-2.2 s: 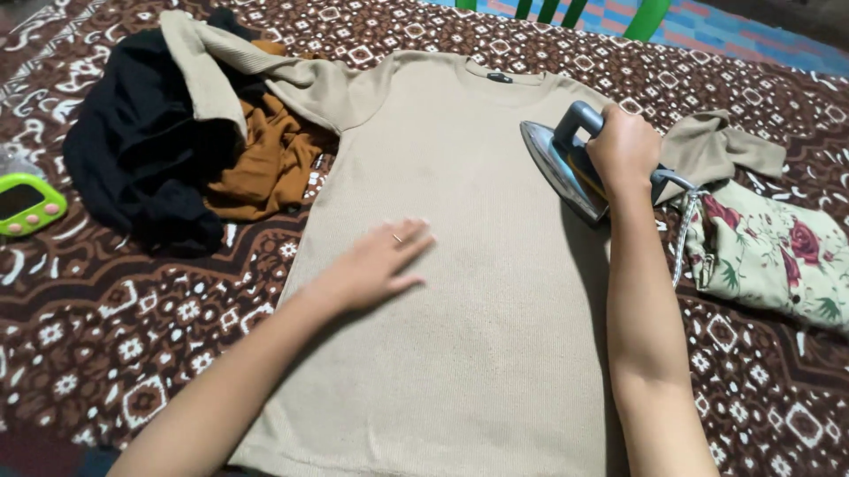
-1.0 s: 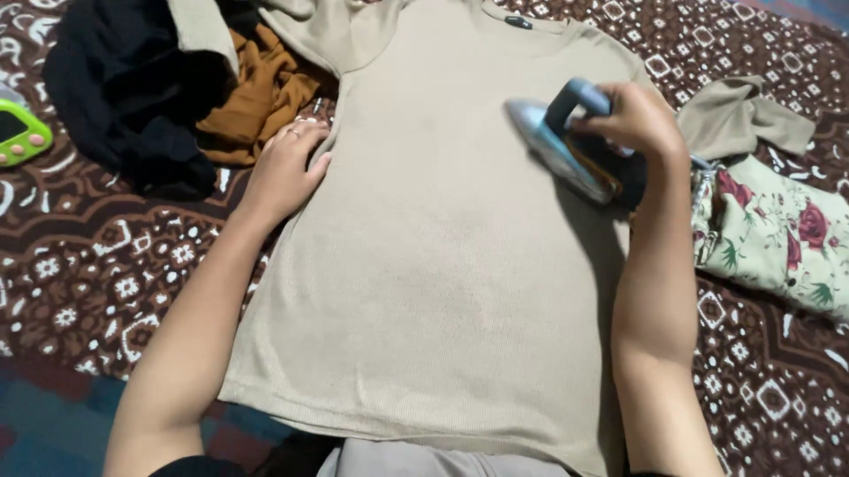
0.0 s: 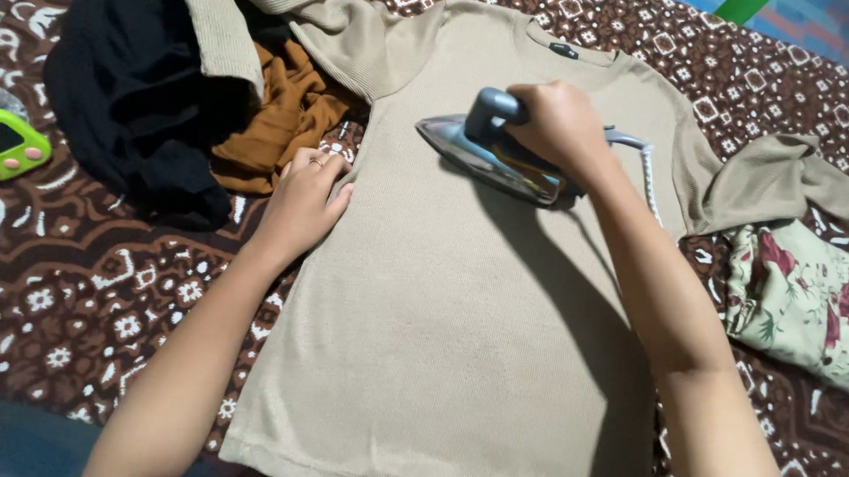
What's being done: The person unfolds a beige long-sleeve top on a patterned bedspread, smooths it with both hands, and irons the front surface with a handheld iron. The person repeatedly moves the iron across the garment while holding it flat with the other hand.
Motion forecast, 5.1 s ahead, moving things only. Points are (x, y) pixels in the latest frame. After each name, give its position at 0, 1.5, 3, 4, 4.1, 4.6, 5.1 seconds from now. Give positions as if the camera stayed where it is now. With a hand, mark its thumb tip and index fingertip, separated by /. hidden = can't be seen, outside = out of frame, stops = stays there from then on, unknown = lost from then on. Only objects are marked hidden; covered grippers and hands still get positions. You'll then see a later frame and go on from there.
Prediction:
blue-gray clothes iron: (499, 148) (576, 140) (604, 118) (523, 171) (534, 116) (507, 213) (455, 306)
right hand: (519, 123)/(514, 109) (597, 128)/(606, 107) (635, 93)/(640, 84) (545, 146)/(550, 132) (558, 93)/(563, 80) (529, 200)/(527, 191) (481, 290)/(464, 267)

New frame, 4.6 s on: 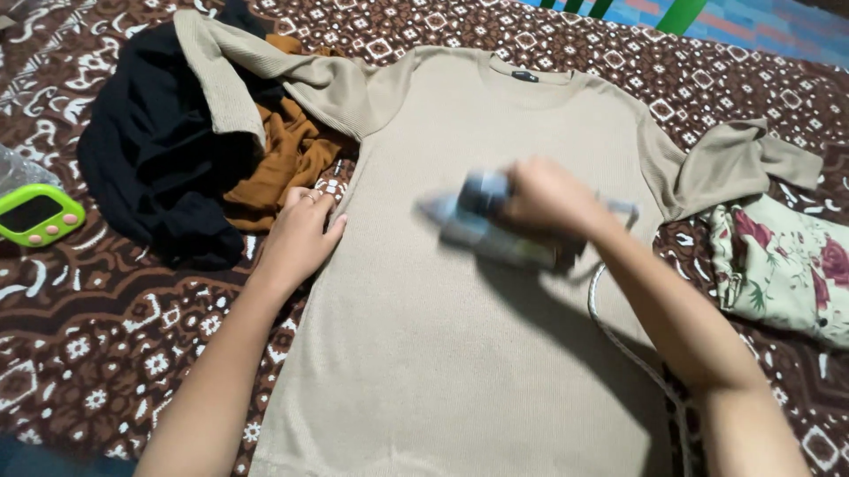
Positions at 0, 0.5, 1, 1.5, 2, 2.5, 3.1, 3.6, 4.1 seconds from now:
blue-gray clothes iron: (494, 223) (456, 314) (494, 89) (479, 236) (434, 340) (432, 270) (448, 215) (556, 291) (577, 404)
right hand: (511, 208)/(509, 201) (479, 296)/(460, 276) (518, 55)/(512, 56) (497, 220)/(495, 217) (451, 325)/(424, 294) (445, 252)/(444, 241) (467, 187)/(470, 180) (577, 278)/(573, 279) (610, 391)/(606, 380)

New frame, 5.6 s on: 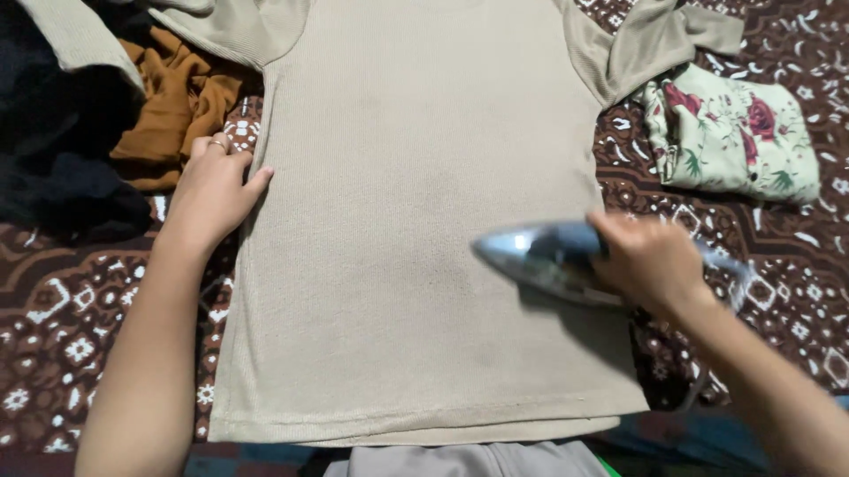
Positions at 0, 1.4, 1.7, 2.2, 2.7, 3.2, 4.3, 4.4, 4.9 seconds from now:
blue-gray clothes iron: (565, 261) (507, 310) (507, 128) (483, 348) (507, 76) (506, 196) (450, 207) (424, 276) (446, 116)
left hand: (272, 170)/(248, 176) (280, 166)/(262, 167) (280, 167)/(261, 164) (279, 152)/(267, 144) (285, 160)/(271, 161) (284, 158)/(275, 150) (263, 146)/(267, 135) stops
right hand: (595, 235)/(596, 230) (543, 313)/(515, 289) (526, 113)/(521, 84) (524, 355)/(489, 344) (527, 49)/(521, 32) (521, 184)/(524, 177) (467, 200)/(457, 186) (449, 275)/(434, 256) (470, 89)/(453, 68)

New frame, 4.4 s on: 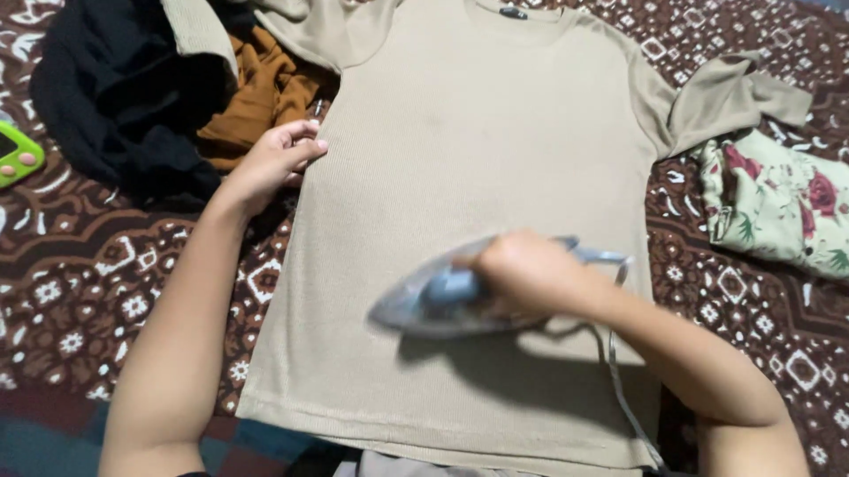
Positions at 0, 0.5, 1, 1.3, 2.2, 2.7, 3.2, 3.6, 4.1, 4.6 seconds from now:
blue-gray clothes iron: (458, 294) (499, 144) (513, 304) (515, 383) (567, 275) (556, 279) (557, 245) (564, 229) (560, 238) (551, 265)
left hand: (324, 147)/(329, 138) (325, 145)/(326, 136) (320, 163)/(312, 155) (321, 164)/(309, 158) (358, 177)/(360, 148) (472, 476)/(530, 418) (465, 471)/(530, 419) (468, 468)/(528, 417) (482, 460)/(510, 430) (487, 454)/(482, 458)
right hand: (482, 296)/(470, 276) (527, 123)/(515, 101) (546, 306)/(527, 303) (553, 404)/(534, 375) (590, 261)/(593, 254) (576, 259)/(583, 254) (585, 219)/(592, 221) (588, 204)/(608, 213) (550, 219)/(608, 225) (543, 251)/(581, 247)

